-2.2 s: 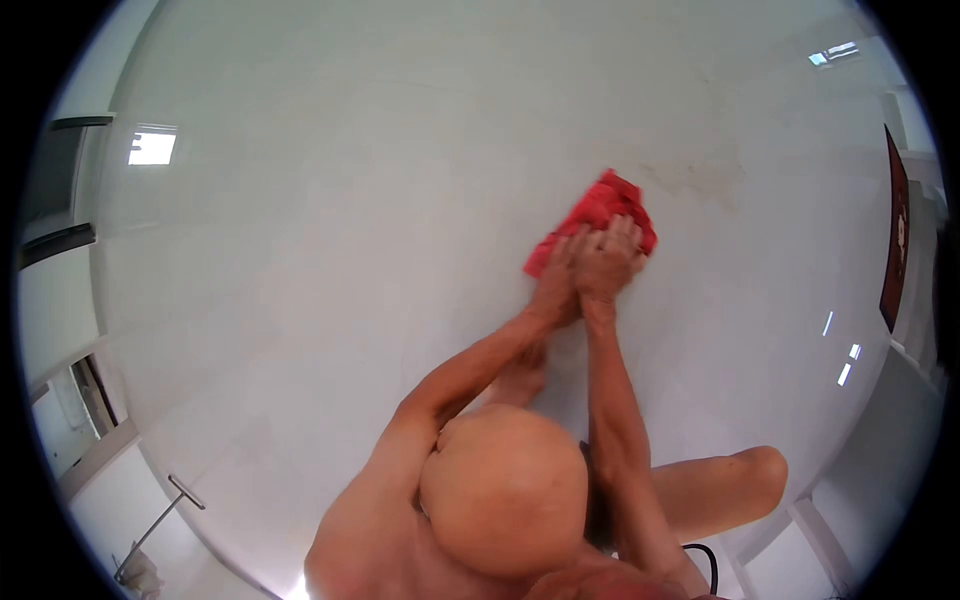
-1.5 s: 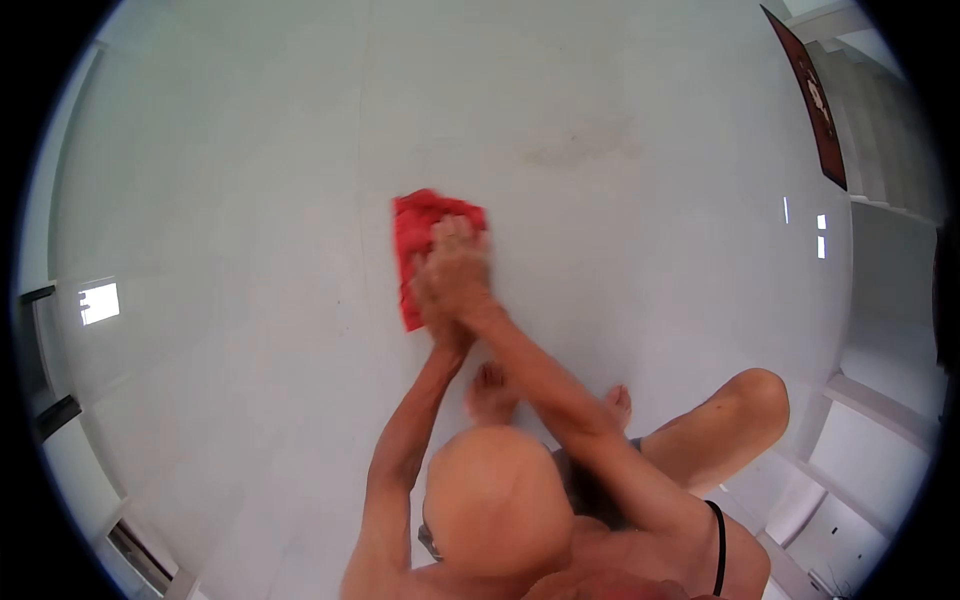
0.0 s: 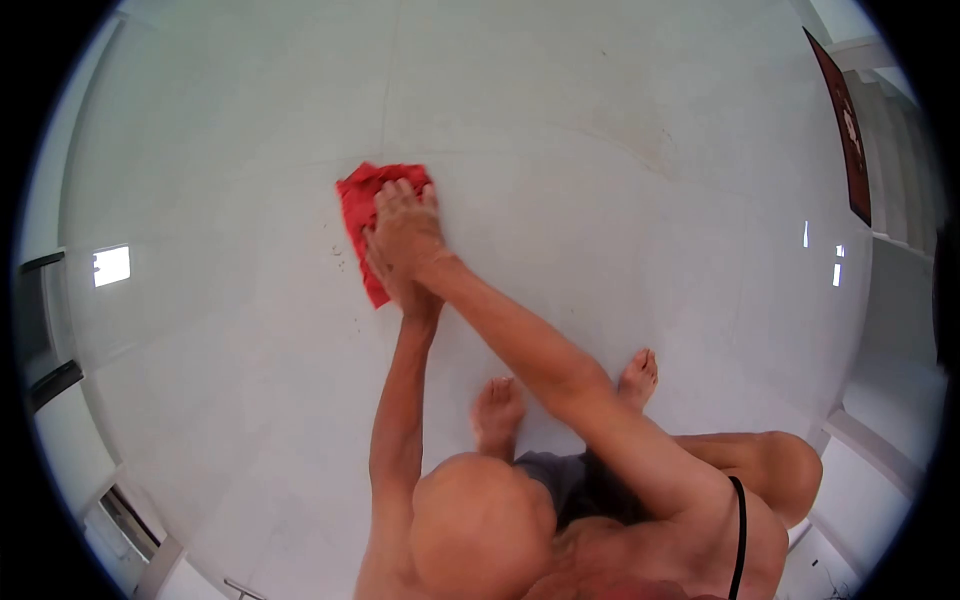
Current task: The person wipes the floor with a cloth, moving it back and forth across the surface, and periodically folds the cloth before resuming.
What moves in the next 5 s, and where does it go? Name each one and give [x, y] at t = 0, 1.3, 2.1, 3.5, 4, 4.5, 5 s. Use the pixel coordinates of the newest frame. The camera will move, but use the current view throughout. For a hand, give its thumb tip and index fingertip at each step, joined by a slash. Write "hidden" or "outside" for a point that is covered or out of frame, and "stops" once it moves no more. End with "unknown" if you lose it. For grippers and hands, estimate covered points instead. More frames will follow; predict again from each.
red cloth: [378, 213] [349, 271] [639, 279] [546, 213] [570, 218] [591, 213] [619, 225]
left hand: [427, 241]/[383, 221] [396, 299]/[364, 278] [630, 334]/[646, 311] [556, 283]/[561, 246] [566, 283]/[588, 251] [574, 287]/[607, 266] [597, 288]/[626, 257]
right hand: [371, 229]/[381, 193] [350, 295]/[349, 253] [645, 293]/[662, 274] [539, 235]/[563, 212] [552, 230]/[576, 222] [591, 228]/[602, 227] [623, 240]/[638, 235]

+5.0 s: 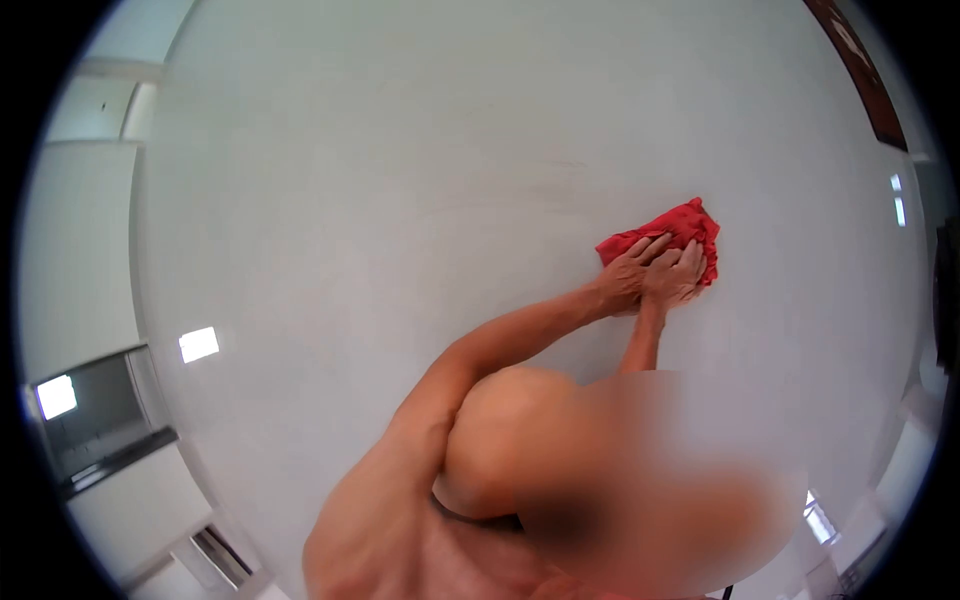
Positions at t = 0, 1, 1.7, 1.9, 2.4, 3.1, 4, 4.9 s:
red cloth: [672, 235] [450, 502] [489, 582] [369, 535] [356, 521] outside [222, 511] [246, 544]
left hand: [663, 301]/[684, 265] [563, 543]/[538, 532] outside/[480, 594] [420, 582]/[386, 561] [422, 543]/[379, 531] outside [260, 541]/[230, 521] [272, 558]/[243, 548]
right hand: [678, 250]/[692, 240] [515, 550]/[517, 519] [470, 580]/[495, 563] [381, 548]/[382, 527] [367, 535]/[358, 508] outside [229, 520]/[219, 502] [267, 554]/[265, 546]

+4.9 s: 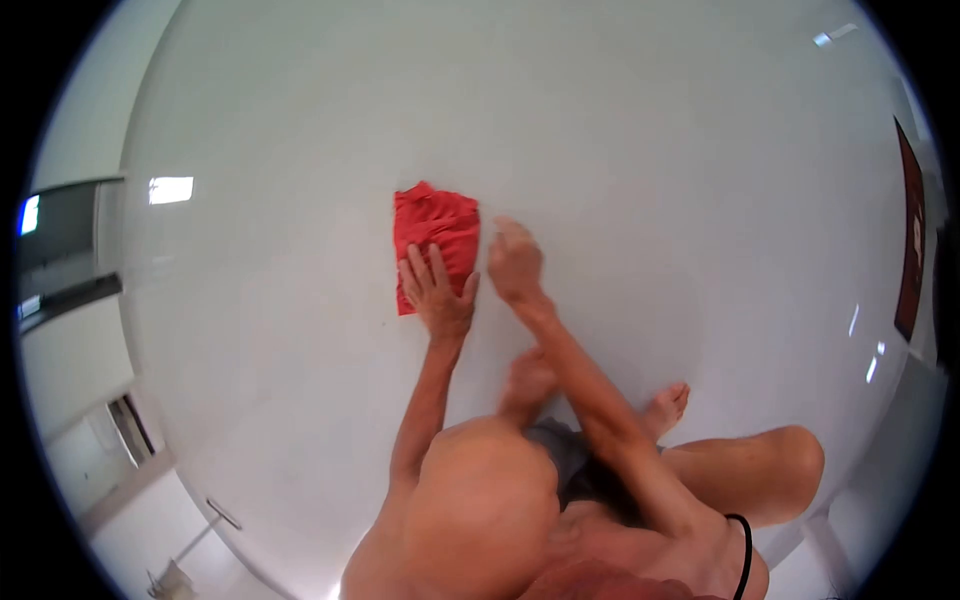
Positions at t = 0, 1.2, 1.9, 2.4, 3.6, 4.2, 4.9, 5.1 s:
red cloth: [435, 240] [250, 243] [599, 143] [698, 276] [520, 218] [454, 234] [614, 228] [617, 227]
left hand: [464, 273]/[434, 244] [218, 252]/[229, 250] [589, 197]/[591, 185] [674, 331]/[696, 311] [560, 279]/[548, 242] [501, 286]/[480, 260] [622, 293]/[628, 262] [624, 298]/[635, 269]
right hand: [494, 247]/[494, 236] [544, 246]/[534, 240] [730, 249]/[722, 236] [702, 296]/[717, 291] [530, 244]/[542, 214] [457, 263]/[471, 230] [610, 252]/[632, 233] [619, 255]/[642, 242]

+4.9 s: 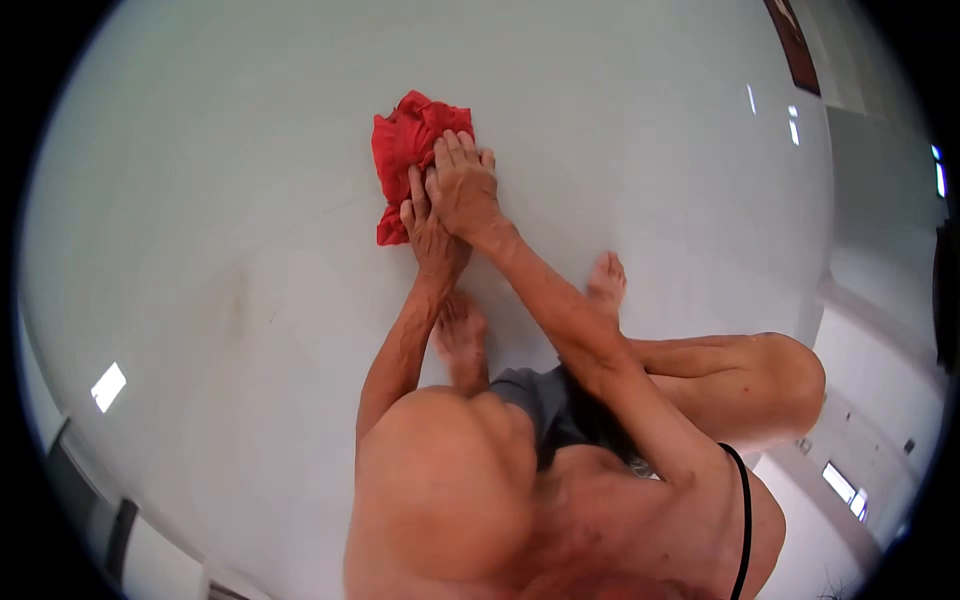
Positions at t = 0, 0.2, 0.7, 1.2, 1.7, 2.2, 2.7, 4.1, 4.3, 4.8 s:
red cloth: [415, 153] [418, 150] [488, 173] [534, 237] [394, 149] [221, 320] [249, 157] [335, 156] [326, 142] [277, 140]
left hand: [466, 206]/[450, 174] [472, 209]/[462, 175] [487, 212]/[500, 193] [505, 295]/[520, 276] [412, 223]/[410, 193] [280, 321]/[240, 313] [299, 185]/[269, 157] [352, 231]/[355, 193] [337, 214]/[345, 175] [287, 228]/[288, 202]
right hand: [426, 177]/[438, 144] [436, 174]/[454, 146] [502, 191]/[509, 189] [529, 279]/[549, 267] [421, 191]/[432, 149] [253, 328]/[248, 298] [395, 172]/[402, 140] [394, 200]/[383, 183] [369, 185]/[360, 162] [298, 202]/[260, 169]

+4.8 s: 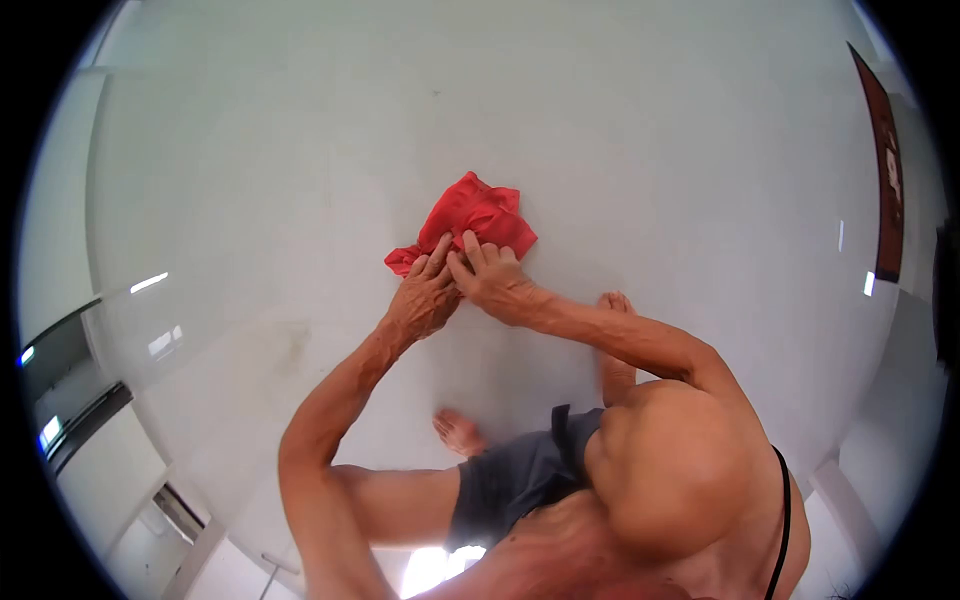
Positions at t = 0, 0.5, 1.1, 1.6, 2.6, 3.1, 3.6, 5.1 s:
red cloth: [471, 222] [651, 207] [670, 217] stops
left hand: [457, 291]/[463, 271] [636, 264]/[645, 247] [675, 259]/[684, 233] [666, 278]/[679, 240] [648, 275]/[669, 235] [674, 278]/[679, 238] [670, 285]/[676, 243] [671, 269]/[676, 233]
right hand: [475, 279]/[457, 246] [652, 249]/[653, 227] [517, 253]/[523, 252] [541, 236]/[531, 237] [524, 231]/[521, 232] [511, 230]/[520, 231] [506, 233]/[519, 234] [513, 240]/[528, 241]

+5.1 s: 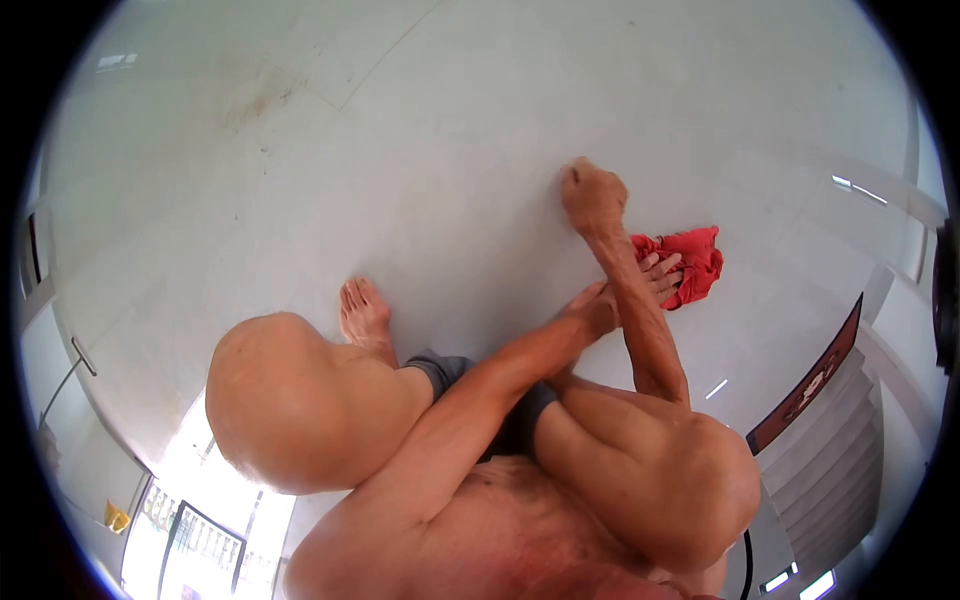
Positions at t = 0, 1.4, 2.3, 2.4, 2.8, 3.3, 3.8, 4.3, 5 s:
red cloth: [684, 264] [683, 266] [683, 266] [686, 265] [659, 233] [582, 226] [582, 246] [560, 264] [555, 263]
left hand: [648, 302]/[676, 280] [659, 307]/[677, 286] [658, 306]/[677, 288] [657, 303]/[676, 287] [629, 278]/[652, 266] [581, 280]/[601, 242] [584, 212]/[571, 191] [557, 207]/[549, 211] [557, 197]/[549, 201]
right hand: [567, 170]/[575, 181] [573, 187]/[581, 197] [573, 189]/[581, 198] [592, 194]/[598, 200] [664, 244]/[677, 245] [612, 194]/[627, 195] [596, 194]/[605, 196] [573, 201]/[583, 203] [566, 196]/[577, 195]

